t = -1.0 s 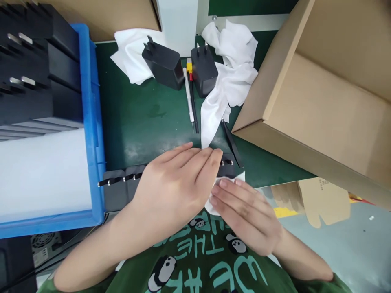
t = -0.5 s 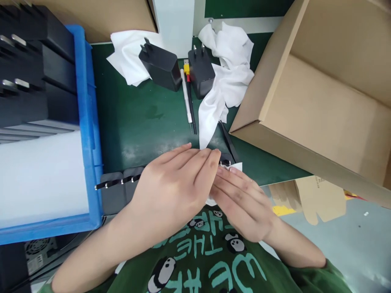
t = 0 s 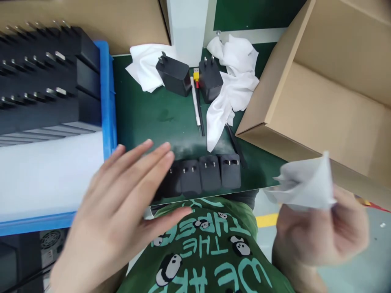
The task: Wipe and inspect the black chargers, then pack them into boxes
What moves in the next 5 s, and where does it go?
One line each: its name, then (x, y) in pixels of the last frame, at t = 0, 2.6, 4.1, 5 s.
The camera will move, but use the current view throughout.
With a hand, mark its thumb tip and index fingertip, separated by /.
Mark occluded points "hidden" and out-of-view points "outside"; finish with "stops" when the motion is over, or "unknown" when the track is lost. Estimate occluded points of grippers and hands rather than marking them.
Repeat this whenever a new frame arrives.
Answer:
white wiping cloth: (304, 184) (291, 181) hidden (84, 212)
single black charger: (171, 181) (169, 181) hidden (70, 184)
pair of black chargers: hidden (150, 186) hidden (93, 232)
left hand: (183, 203)/(177, 157) (171, 207)/(148, 158) unknown
right hand: (305, 199)/(322, 185) (300, 182)/(299, 182) unknown

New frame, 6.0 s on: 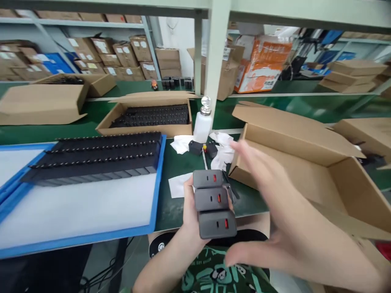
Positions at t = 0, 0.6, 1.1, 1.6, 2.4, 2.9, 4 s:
single black charger: (208, 178) (197, 182) (194, 183) (190, 183) (151, 203) (126, 215) (141, 222)
pair of black chargers: (214, 212) (205, 215) (203, 217) (198, 219) (172, 228) (159, 233) (172, 227)
left hand: (198, 174)/(220, 184) (187, 177)/(212, 193) (181, 177)/(208, 180) (175, 182)/(206, 188) unknown
right hand: (223, 255)/(231, 156) (220, 222)/(214, 186) (219, 220)/(210, 189) (210, 231)/(205, 190) (194, 220)/(174, 191) (197, 217)/(176, 190) (183, 240)/(183, 195)

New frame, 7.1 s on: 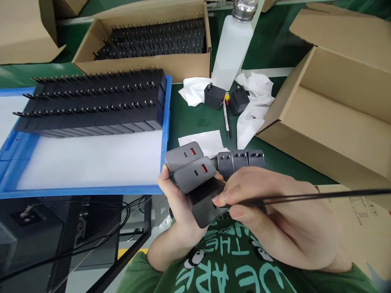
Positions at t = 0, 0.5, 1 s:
black tweezers: (305, 196) (295, 202) (292, 195)
right hand: (234, 210)/(225, 214) (221, 224)/(216, 219) (227, 217)/(215, 223)

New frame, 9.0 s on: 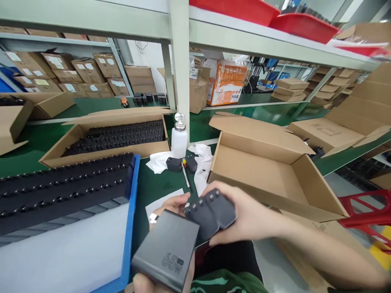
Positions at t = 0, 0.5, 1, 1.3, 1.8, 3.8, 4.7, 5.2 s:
single black charger: hidden (135, 253) (138, 264) (163, 251) hidden hidden hidden hidden
pair of black chargers: (211, 214) (229, 157) (225, 148) (223, 143) stops
set of three black chargers: (202, 214) (202, 214) (202, 214) (202, 214) (202, 214) (193, 237) (190, 237) (230, 147)
right hand: (214, 238)/(205, 196) (227, 158)/(227, 151) unknown

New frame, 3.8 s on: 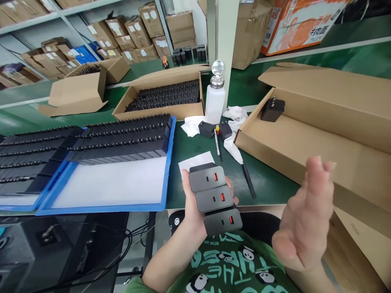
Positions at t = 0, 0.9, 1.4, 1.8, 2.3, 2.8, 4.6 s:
single black charger: hidden hidden hidden (191, 186) (191, 186) (191, 186) (200, 202)
set of three black chargers: (214, 199) (212, 199) (288, 110) (288, 117) (265, 126) (268, 128) (268, 128)
left hand: (183, 166)/(218, 183) (178, 173)/(217, 182) (311, 98)/(292, 103) (270, 115)/(263, 111) unknown
right hand: (272, 255)/(310, 184) (227, 250)/(221, 224) (284, 147)/(316, 79) (282, 120)/(289, 102) (263, 124)/(269, 116) (278, 135)/(316, 88) (281, 200)/(260, 186)

